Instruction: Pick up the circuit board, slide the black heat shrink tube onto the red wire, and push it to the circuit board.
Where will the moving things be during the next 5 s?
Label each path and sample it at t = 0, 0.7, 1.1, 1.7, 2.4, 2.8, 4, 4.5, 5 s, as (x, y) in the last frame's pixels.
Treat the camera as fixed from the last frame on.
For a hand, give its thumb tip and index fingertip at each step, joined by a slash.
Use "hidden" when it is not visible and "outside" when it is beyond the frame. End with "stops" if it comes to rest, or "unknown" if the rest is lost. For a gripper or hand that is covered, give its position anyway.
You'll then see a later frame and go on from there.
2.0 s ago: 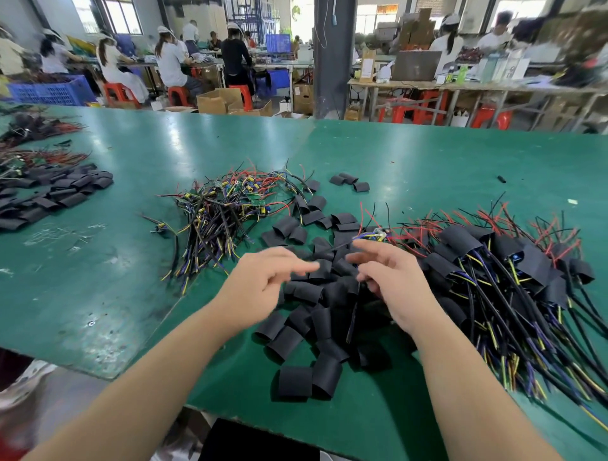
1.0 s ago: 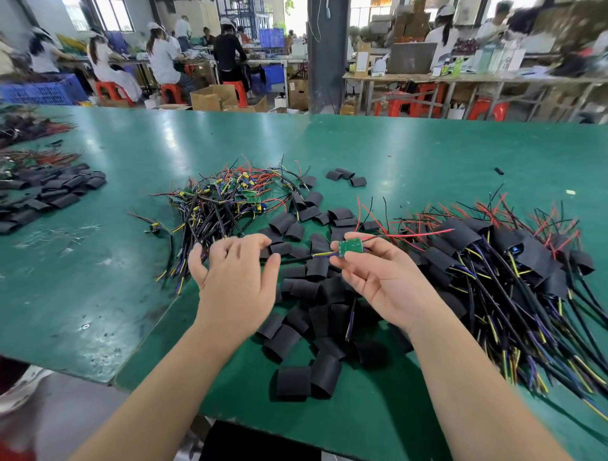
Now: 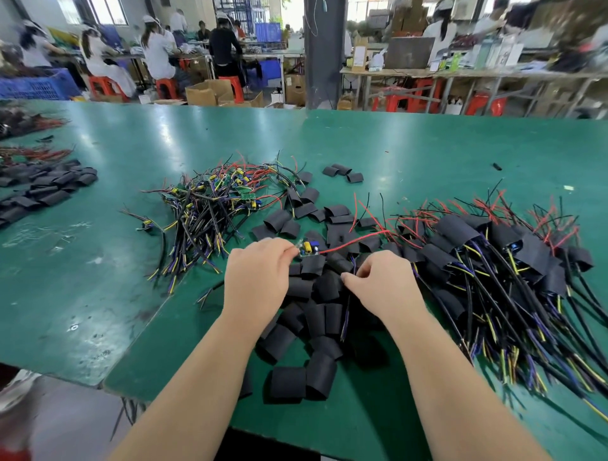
small green circuit board with wires: (307, 248) (282, 214) (277, 238) (276, 241) (274, 242) (276, 244) (315, 241) (321, 243) (314, 242)
black heat shrink tube: hidden hidden hidden (364, 255) (402, 234) (397, 220) (366, 230) (346, 238) (342, 243)
black-sleeved circuit board with wires: (339, 263) (450, 169) hidden hidden hidden hidden hidden hidden hidden
left hand: (290, 249)/(289, 255) (260, 217)/(263, 223) (254, 239)/(256, 245) (251, 245)/(255, 249) (248, 241)/(253, 248) (248, 241)/(254, 246) (291, 238)/(297, 246) (301, 242)/(310, 248) (292, 241)/(304, 245)
right hand: (344, 273)/(367, 289) (472, 209)/(471, 208) (411, 238)/(402, 229) (350, 264)/(351, 255) (397, 225)/(421, 239) (407, 217)/(402, 216) (371, 229)/(367, 207) (347, 245)/(346, 225) (338, 257)/(339, 230)

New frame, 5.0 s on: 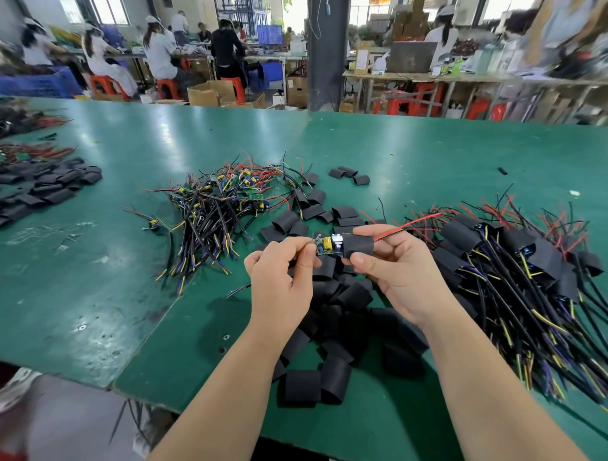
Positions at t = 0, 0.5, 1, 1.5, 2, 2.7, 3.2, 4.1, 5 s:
small green circuit board with wires: (330, 244) (334, 247) (343, 256) (343, 250) (343, 248) (341, 248) (339, 250) (343, 258) (336, 245)
black heat shrink tube: (358, 245) (360, 245) (352, 253) (350, 247) (351, 246) (346, 246) (343, 249) (347, 259) (338, 245)
left hand: (308, 243)/(319, 247) (316, 249)/(325, 255) (327, 259)/(336, 260) (323, 251)/(332, 246) (320, 246)/(331, 243) (309, 251)/(325, 249) (317, 249)/(330, 238) (319, 254)/(330, 246) (312, 247)/(321, 242)
right hand: (354, 259)/(355, 232) (357, 253)/(360, 247) (353, 261)/(346, 233) (357, 243)/(345, 237) (360, 232)/(357, 245) (364, 233)/(337, 229) (339, 252)/(335, 241) (333, 270)/(327, 237) (352, 244)/(344, 229)

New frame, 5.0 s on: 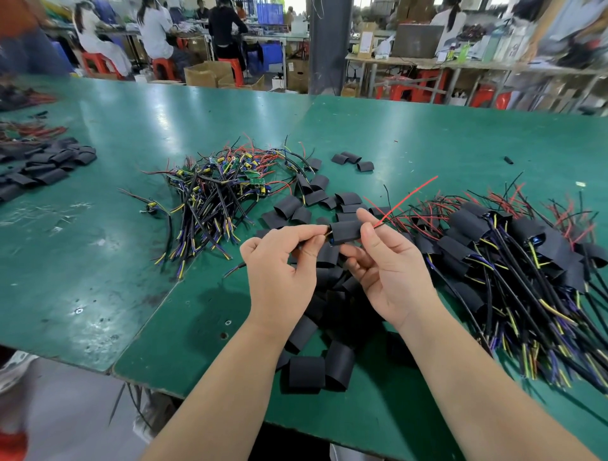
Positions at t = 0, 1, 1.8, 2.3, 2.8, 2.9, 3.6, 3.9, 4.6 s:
small green circuit board with wires: (344, 231) (341, 238) (346, 238) (344, 233) (554, 145) (548, 164) (492, 302) stops
black heat shrink tube: (346, 231) (344, 238) (348, 237) (346, 233) (554, 144) (548, 164) (492, 302) stops
left hand: (318, 232)/(328, 227) (326, 237)/(333, 225) (329, 240)/(334, 236) (327, 235)/(324, 230) (289, 226)/(296, 222) (295, 233)/(302, 231) (231, 206)/(225, 177) (226, 192)/(229, 193) (233, 80)/(238, 86)
right hand: (361, 230)/(352, 215) (351, 237)/(346, 223) (358, 228)/(349, 219) (346, 238)/(343, 212) (556, 138)/(558, 124) (526, 168)/(539, 143) (386, 250)/(381, 233) (387, 249)/(381, 233) (364, 244)/(358, 222)

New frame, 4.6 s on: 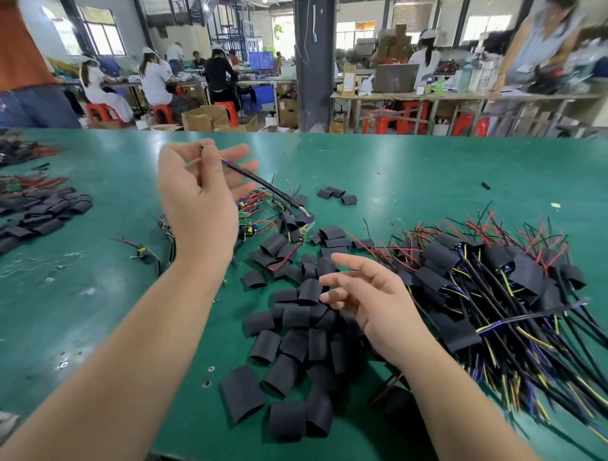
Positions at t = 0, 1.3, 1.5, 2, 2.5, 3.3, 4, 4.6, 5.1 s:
small green circuit board with wires: (304, 222) (317, 282) (308, 273) (268, 267) (263, 267) (279, 277) (282, 279) (288, 282) (309, 286)
black heat shrink tube: hidden hidden hidden hidden hidden (401, 271) (396, 244) (395, 243) (331, 277)
left hand: (203, 146)/(207, 151) (325, 292)/(320, 252) (309, 281)/(311, 254) (271, 273)/(271, 263) (266, 272)/(265, 262) (279, 281)/(285, 271) (282, 284)/(289, 275) (290, 287)/(295, 278) (310, 292)/(314, 265)
right hand: (339, 281)/(331, 260) (320, 286)/(319, 274) (329, 286)/(326, 267) (427, 303)/(410, 277) (368, 265)/(358, 247) (380, 275)/(383, 256) (398, 247)/(399, 237) (396, 249)/(399, 240) (331, 282)/(329, 258)

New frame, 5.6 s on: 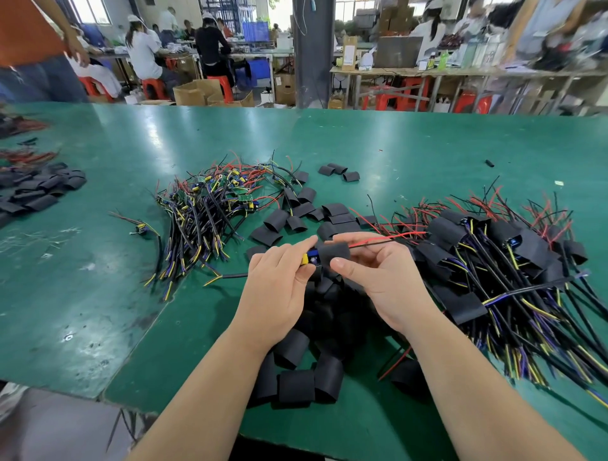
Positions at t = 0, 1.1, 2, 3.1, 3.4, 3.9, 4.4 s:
small green circuit board with wires: (310, 258) (313, 256) (324, 254) (322, 253) (318, 253) (325, 257) (317, 260)
black heat shrink tube: (333, 253) (332, 252) (338, 248) (329, 249) (324, 251) (329, 254) (319, 259)
left hand: (307, 259)/(313, 237) (307, 263)/(299, 222) (301, 253)/(308, 267) (307, 253)/(316, 267) (304, 254)/(310, 266) (311, 256)/(317, 275) (303, 262)/(304, 271)
right hand: (330, 265)/(332, 240) (334, 249)/(322, 236) (332, 258)/(336, 231) (345, 242)/(332, 237) (339, 247)/(330, 248) (345, 241)/(327, 244) (326, 258)/(321, 240)

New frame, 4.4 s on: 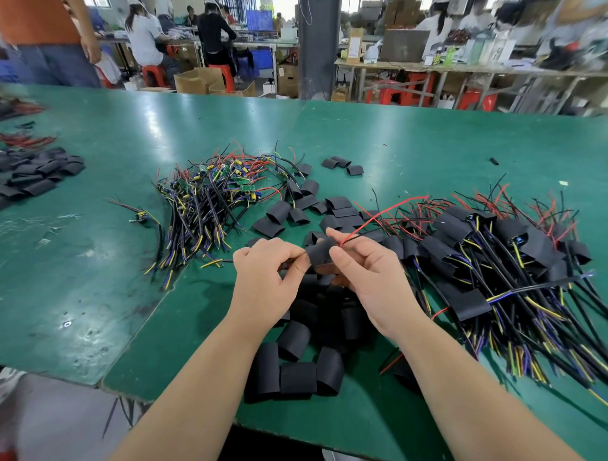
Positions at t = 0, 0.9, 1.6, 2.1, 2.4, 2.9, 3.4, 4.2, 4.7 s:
small green circuit board with wires: (321, 253) (504, 172) (492, 201) (484, 218) stops
black heat shrink tube: (323, 252) (504, 172) (492, 200) (484, 217) stops
small green circuit board with wires: hidden hidden hidden hidden hidden (302, 120) (349, 245) (315, 243) (287, 226)
left hand: (307, 254)/(307, 263) (266, 234)/(285, 242) (215, 222)/(201, 235) (212, 239)/(202, 250) (242, 221)/(239, 210) (273, 201)/(267, 183) (311, 257)/(319, 245) (295, 247)/(297, 247) (269, 232)/(274, 235)
right hand: (330, 251)/(325, 233) (532, 166)/(525, 172) (416, 228)/(408, 218) (404, 232)/(391, 225) (395, 234)/(382, 227) (379, 238)/(370, 227) (353, 238)/(358, 236) (334, 258)/(337, 239) (307, 284)/(301, 260)

